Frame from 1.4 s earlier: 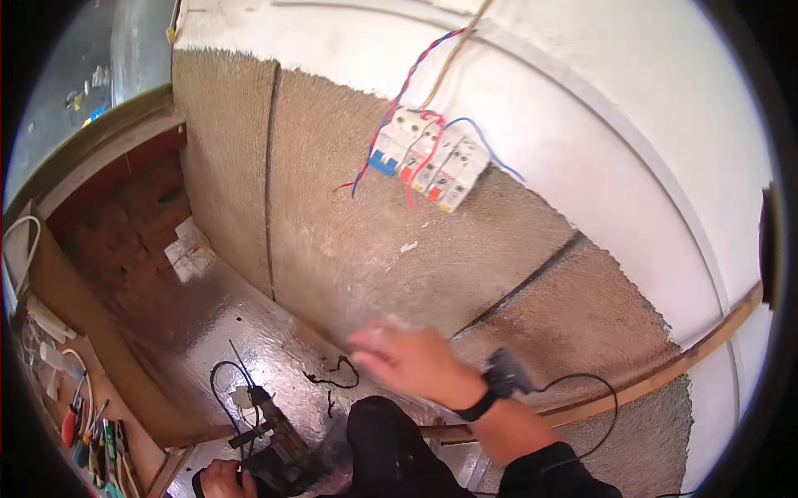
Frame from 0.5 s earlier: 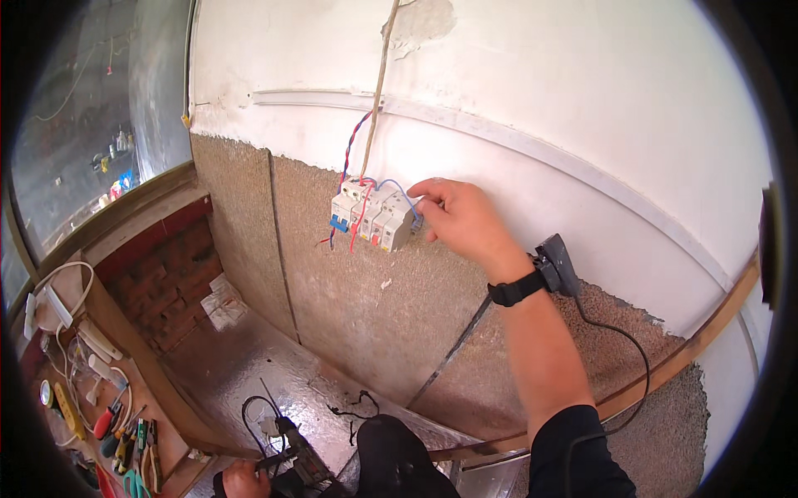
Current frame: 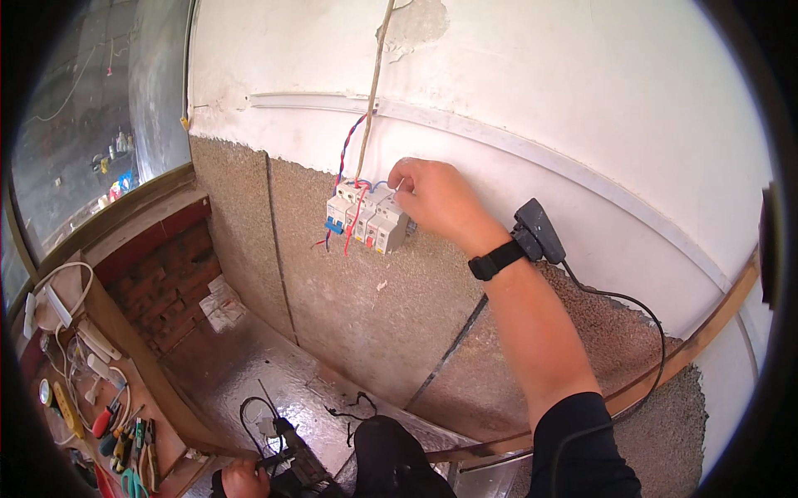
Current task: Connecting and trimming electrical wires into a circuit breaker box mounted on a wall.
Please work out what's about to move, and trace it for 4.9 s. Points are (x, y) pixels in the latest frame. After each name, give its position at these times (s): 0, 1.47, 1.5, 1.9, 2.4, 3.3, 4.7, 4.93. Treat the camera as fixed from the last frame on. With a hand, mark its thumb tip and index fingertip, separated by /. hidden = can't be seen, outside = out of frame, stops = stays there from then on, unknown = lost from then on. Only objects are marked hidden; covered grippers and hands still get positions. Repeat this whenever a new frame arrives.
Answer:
short blue wire: (385, 184) (432, 168) (430, 166) (432, 163) (427, 164) (425, 162) (433, 157) (435, 157)
left hand: (263, 467)/(257, 462) (202, 487)/(197, 481) (191, 490)/(186, 484) (119, 476)/(113, 469) (153, 469)/(144, 461) (111, 461)/(105, 456) (106, 456)/(101, 450) (107, 453)/(102, 447)
right hand: (406, 194)/(396, 184) (434, 178)/(429, 175) (435, 179)/(430, 176) (437, 174)/(435, 171) (435, 173)/(429, 172) (432, 174)/(426, 170) (443, 168)/(437, 163) (447, 169)/(440, 162)

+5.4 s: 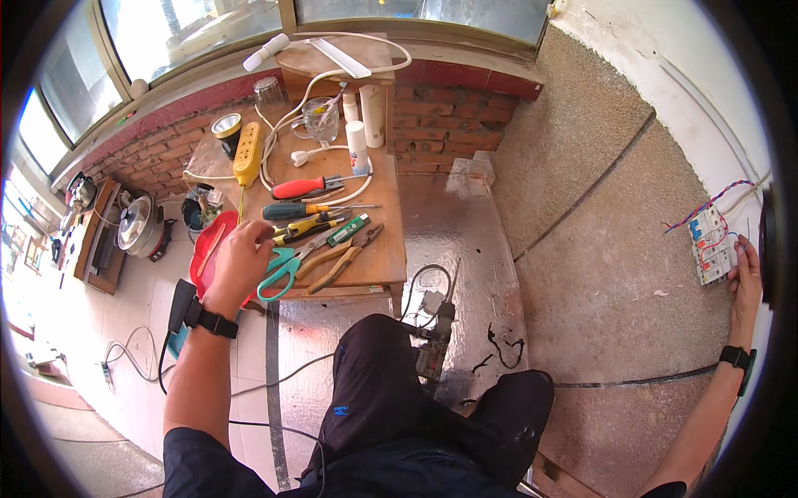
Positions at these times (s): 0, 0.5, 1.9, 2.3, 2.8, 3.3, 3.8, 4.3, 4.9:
teal-handled scissors: (295, 260) (291, 260) hidden (444, 270) (495, 285) (517, 296) (489, 297) stops
left hand: (268, 242)/(266, 232) (274, 283)/(271, 259) unknown
right hand: (740, 250)/(740, 238) (742, 243)/(741, 232) (736, 263)/(733, 256) (730, 262)/(731, 257) (729, 243)/(728, 241) (729, 262)/(729, 253) stops

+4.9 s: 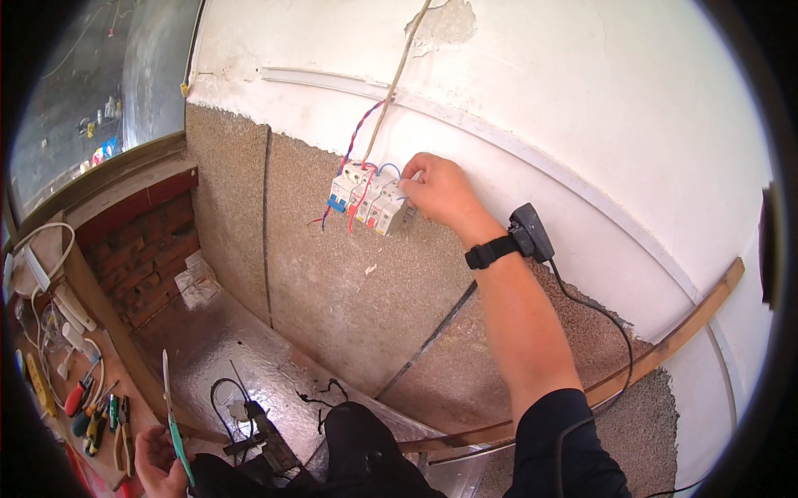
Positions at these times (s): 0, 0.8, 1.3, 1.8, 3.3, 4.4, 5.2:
teal-handled scissors: (171, 421) (176, 422) (179, 421) (181, 421) (232, 284) (332, 205) (332, 205)
short blue wire: (395, 168) (394, 171) (394, 171) (394, 172) (357, 150) (349, 156) (347, 158)
left hand: (177, 454)/(158, 428) (182, 456)/(161, 429) (186, 456)/(169, 428) (188, 456)/(170, 428) (265, 329)/(242, 304) (328, 251)/(317, 231) (328, 249)/(317, 225)
right hand: (406, 184)/(409, 183) (407, 189)/(406, 191) (410, 189)/(407, 192) (417, 192)/(409, 189) (370, 166)/(364, 164) (364, 165)/(356, 164) (361, 164)/(354, 163)

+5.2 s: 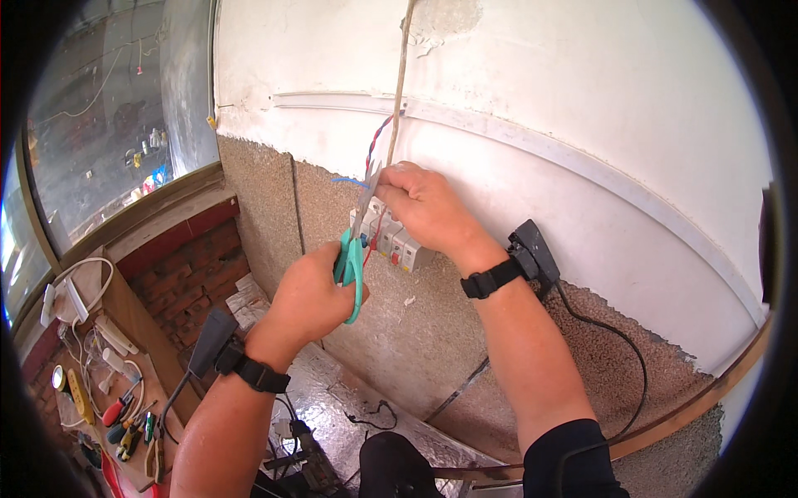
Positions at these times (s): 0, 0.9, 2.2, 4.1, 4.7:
teal-handled scissors: (355, 238) (357, 241) (334, 152) (362, 239) (359, 237)
left hand: (352, 287)/(342, 259) (354, 286)/(347, 272) (368, 198)/(346, 180) (362, 281)/(343, 264) (359, 278)/(341, 257)

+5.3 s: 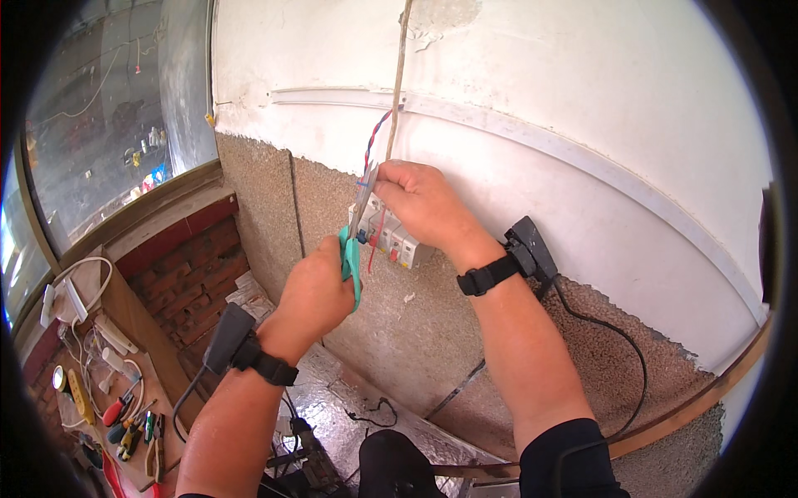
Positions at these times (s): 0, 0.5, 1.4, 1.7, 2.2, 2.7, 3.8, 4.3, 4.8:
teal-handled scissors: (352, 235) (347, 236) (337, 218) (348, 214) (330, 181) (326, 175) (336, 172) (332, 169) (330, 165)
short blue wire: (368, 184) (364, 186) (393, 192) (395, 197) (397, 207) (398, 200) (392, 208) (390, 206) (373, 208)
short red wire: (379, 229) (379, 229) (379, 229) (383, 227) (368, 219) (365, 213) (373, 214) (370, 210) (364, 208)
left hand: (348, 279)/(335, 257) (339, 283)/(336, 257) (380, 249)/(366, 240) (385, 254)/(365, 241) (357, 226)/(333, 206) (352, 220)/(329, 200) (362, 216)/(339, 197) (359, 213)/(337, 195) (356, 211)/(333, 192)
right hand: (378, 187)/(372, 187) (379, 189)/(366, 185) (408, 199)/(395, 192) (409, 205)/(398, 199) (410, 206)/(400, 191) (409, 197)/(404, 187) (406, 195)/(400, 190) (402, 197)/(394, 189) (394, 205)/(388, 196)

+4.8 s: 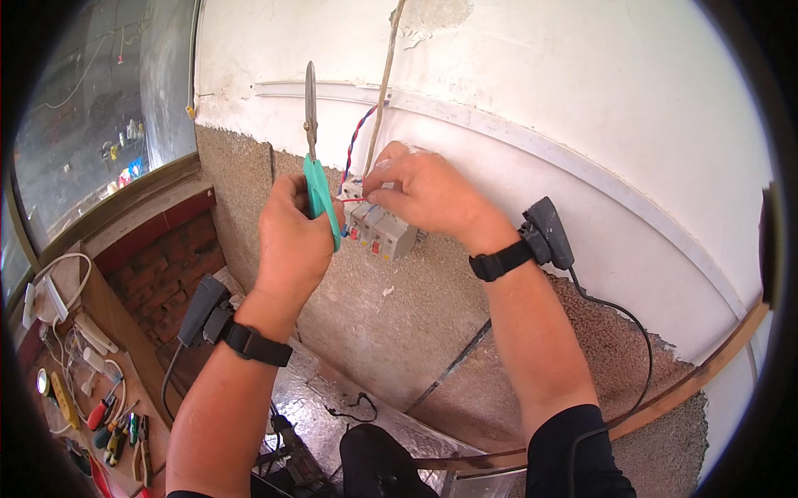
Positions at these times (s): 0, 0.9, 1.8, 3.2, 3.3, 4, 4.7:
teal-handled scissors: (313, 158) (265, 213) (333, 243) (337, 240) (337, 239) (332, 237) (330, 238)
short red wire: (354, 199) (333, 178) (340, 180) stops
left hand: (338, 204)/(315, 185) (304, 244)/(291, 235) (332, 290)/(323, 269) (339, 289)/(333, 261) (339, 290)/(333, 261) (335, 288)/(326, 262) (335, 283)/(320, 264)
right hand: (376, 199)/(370, 190) (359, 188)/(356, 186) (363, 185)/(360, 187) (364, 187)/(355, 188) (363, 188)/(355, 187) (361, 190)/(356, 187) (360, 197)/(356, 189)

